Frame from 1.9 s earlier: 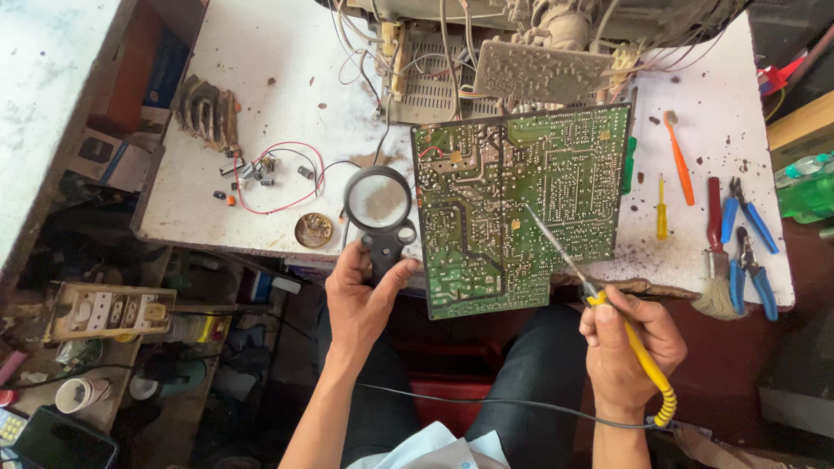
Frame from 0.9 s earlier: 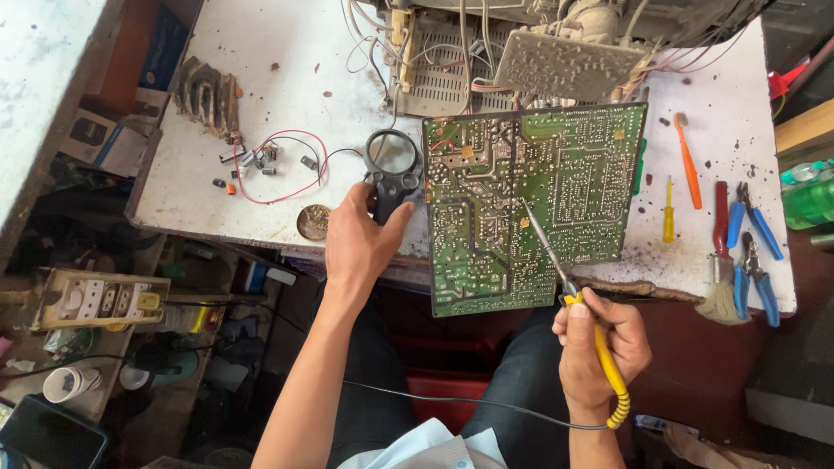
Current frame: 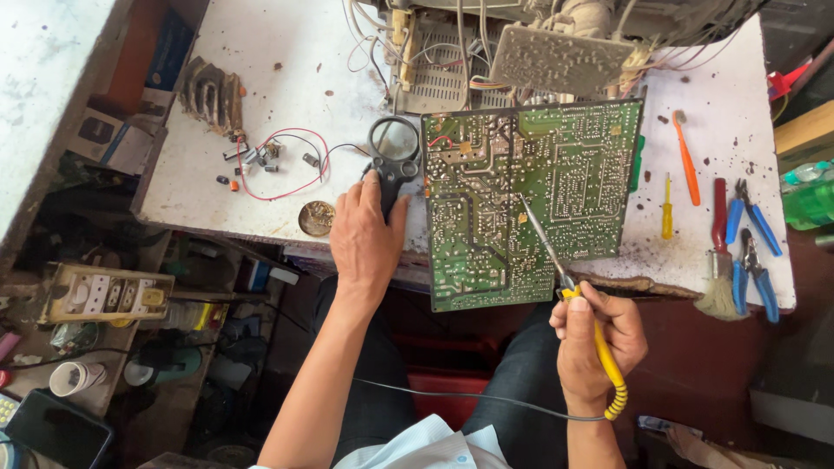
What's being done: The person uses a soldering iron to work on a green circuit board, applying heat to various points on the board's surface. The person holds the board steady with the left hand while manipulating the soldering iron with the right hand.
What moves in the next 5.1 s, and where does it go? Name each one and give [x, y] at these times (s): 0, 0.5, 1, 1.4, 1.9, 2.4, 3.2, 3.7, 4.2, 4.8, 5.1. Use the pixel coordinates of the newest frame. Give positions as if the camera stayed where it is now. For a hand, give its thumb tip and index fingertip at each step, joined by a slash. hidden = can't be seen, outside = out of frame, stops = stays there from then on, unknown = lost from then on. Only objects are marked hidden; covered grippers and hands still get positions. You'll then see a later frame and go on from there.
yellow-handled soldering iron: [573, 298] [717, 338] [700, 351] [702, 348] [703, 345] [729, 365] [572, 308] stops
green circuit board: [528, 201] [500, 189] [520, 200] [514, 200] [515, 202] [538, 212] [527, 212] [532, 209] stops
left hand: [404, 196]/[371, 170] [407, 218]/[401, 188] [423, 198]/[433, 176] [416, 194]/[427, 178] [421, 196]/[432, 180] [429, 201]/[441, 189] [420, 204]/[434, 194] [427, 202]/[441, 192] stops
right hand: [580, 299]/[584, 292] [746, 340]/[735, 336] [700, 346]/[707, 336] [702, 341]/[708, 331] [702, 338]/[708, 327] [738, 360]/[732, 359] [577, 311]/[580, 302] [582, 308]/[583, 300] stops

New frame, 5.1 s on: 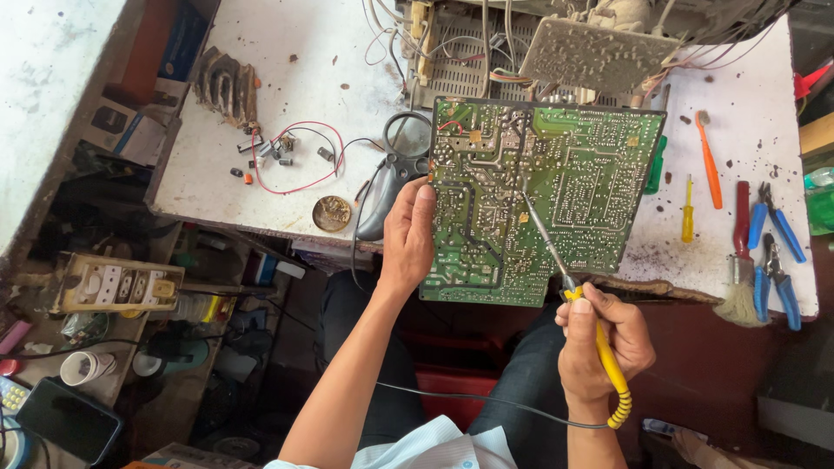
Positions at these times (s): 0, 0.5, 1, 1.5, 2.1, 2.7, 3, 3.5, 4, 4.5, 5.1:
yellow-handled soldering iron: [576, 300] [576, 300] [581, 298] [582, 303] [580, 299] [576, 298] [575, 298] [576, 298] [559, 304] [565, 308] [562, 301]
right hand: [582, 301]/[586, 293] [582, 301]/[587, 293] [588, 299]/[588, 294] [591, 306]/[593, 300] [588, 300]/[590, 293] [583, 302]/[585, 294] [582, 302]/[583, 295] [585, 301]/[585, 295] [560, 305]/[565, 300] [570, 309]/[576, 303] [563, 302]/[573, 293]

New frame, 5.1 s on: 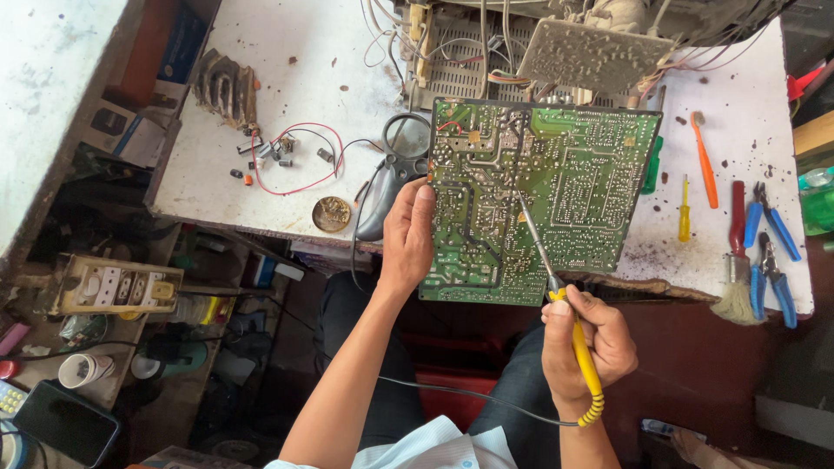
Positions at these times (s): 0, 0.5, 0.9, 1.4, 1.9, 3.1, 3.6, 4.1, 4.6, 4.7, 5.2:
yellow-handled soldering iron: [560, 301] [568, 300] [559, 301] [563, 304] [579, 309] [566, 306] [566, 306] [551, 306] [534, 310] stops
right hand: [562, 303]/[571, 293] [572, 302]/[581, 295] [561, 301]/[569, 294] [566, 305]/[574, 298] [582, 311]/[588, 303] [563, 309]/[575, 295] [563, 310]/[576, 296] [542, 305]/[555, 293] [525, 303]/[537, 293] stops

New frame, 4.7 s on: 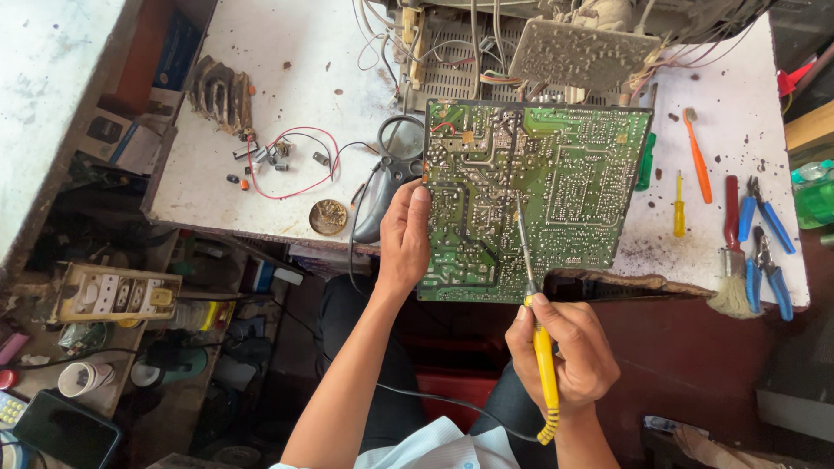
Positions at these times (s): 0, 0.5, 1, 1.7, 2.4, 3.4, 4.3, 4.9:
yellow-handled soldering iron: [534, 307] [529, 306] [526, 306] [579, 308] [573, 298] [566, 305] [578, 297] [580, 301]
right hand: [523, 304]/[536, 293] [521, 301]/[533, 293] [518, 300]/[530, 290] [581, 311]/[590, 303] [574, 302]/[580, 293] [565, 305]/[578, 295] [582, 299]/[586, 292] [585, 303]/[589, 291]

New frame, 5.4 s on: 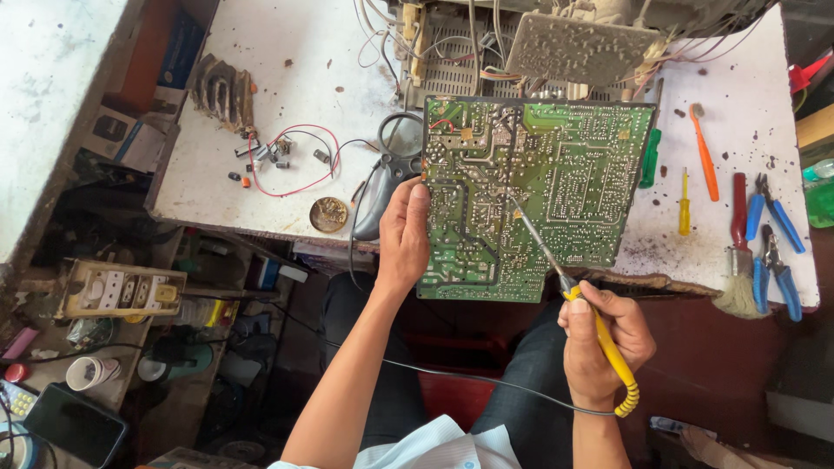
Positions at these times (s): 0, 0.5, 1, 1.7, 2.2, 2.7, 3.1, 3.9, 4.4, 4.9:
yellow-handled soldering iron: [577, 298] [577, 298] [577, 299] [579, 304] [559, 307] [550, 308] [551, 307] [568, 311] [711, 343] [680, 328]
right hand: [579, 303]/[584, 291] [578, 303]/[585, 291] [578, 302]/[584, 290] [578, 307]/[586, 296] [554, 308]/[565, 295] [542, 307]/[552, 295] [543, 307]/[553, 295] [570, 314]/[578, 306] [718, 338]/[721, 334] [681, 321]/[689, 312]

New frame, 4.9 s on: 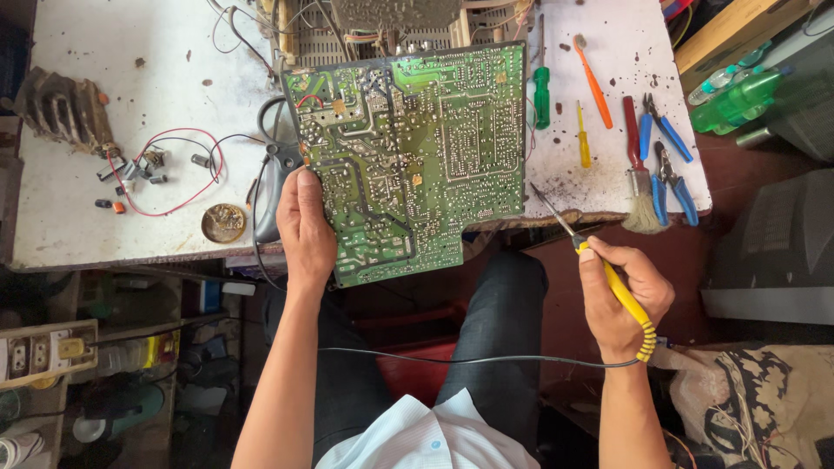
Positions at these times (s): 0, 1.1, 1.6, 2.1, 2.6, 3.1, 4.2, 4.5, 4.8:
yellow-handled soldering iron: [590, 257] [594, 250] [593, 260] [463, 273] [462, 271] [463, 270] [492, 254] [496, 251] [500, 248]
right hand: [590, 250]/[595, 240] [594, 242]/[599, 235] [595, 260]/[598, 256] [459, 273]/[461, 258] [458, 271]/[462, 256] [459, 271]/[463, 257] [496, 254]/[497, 242] [502, 251]/[500, 244] [509, 248]/[507, 244]

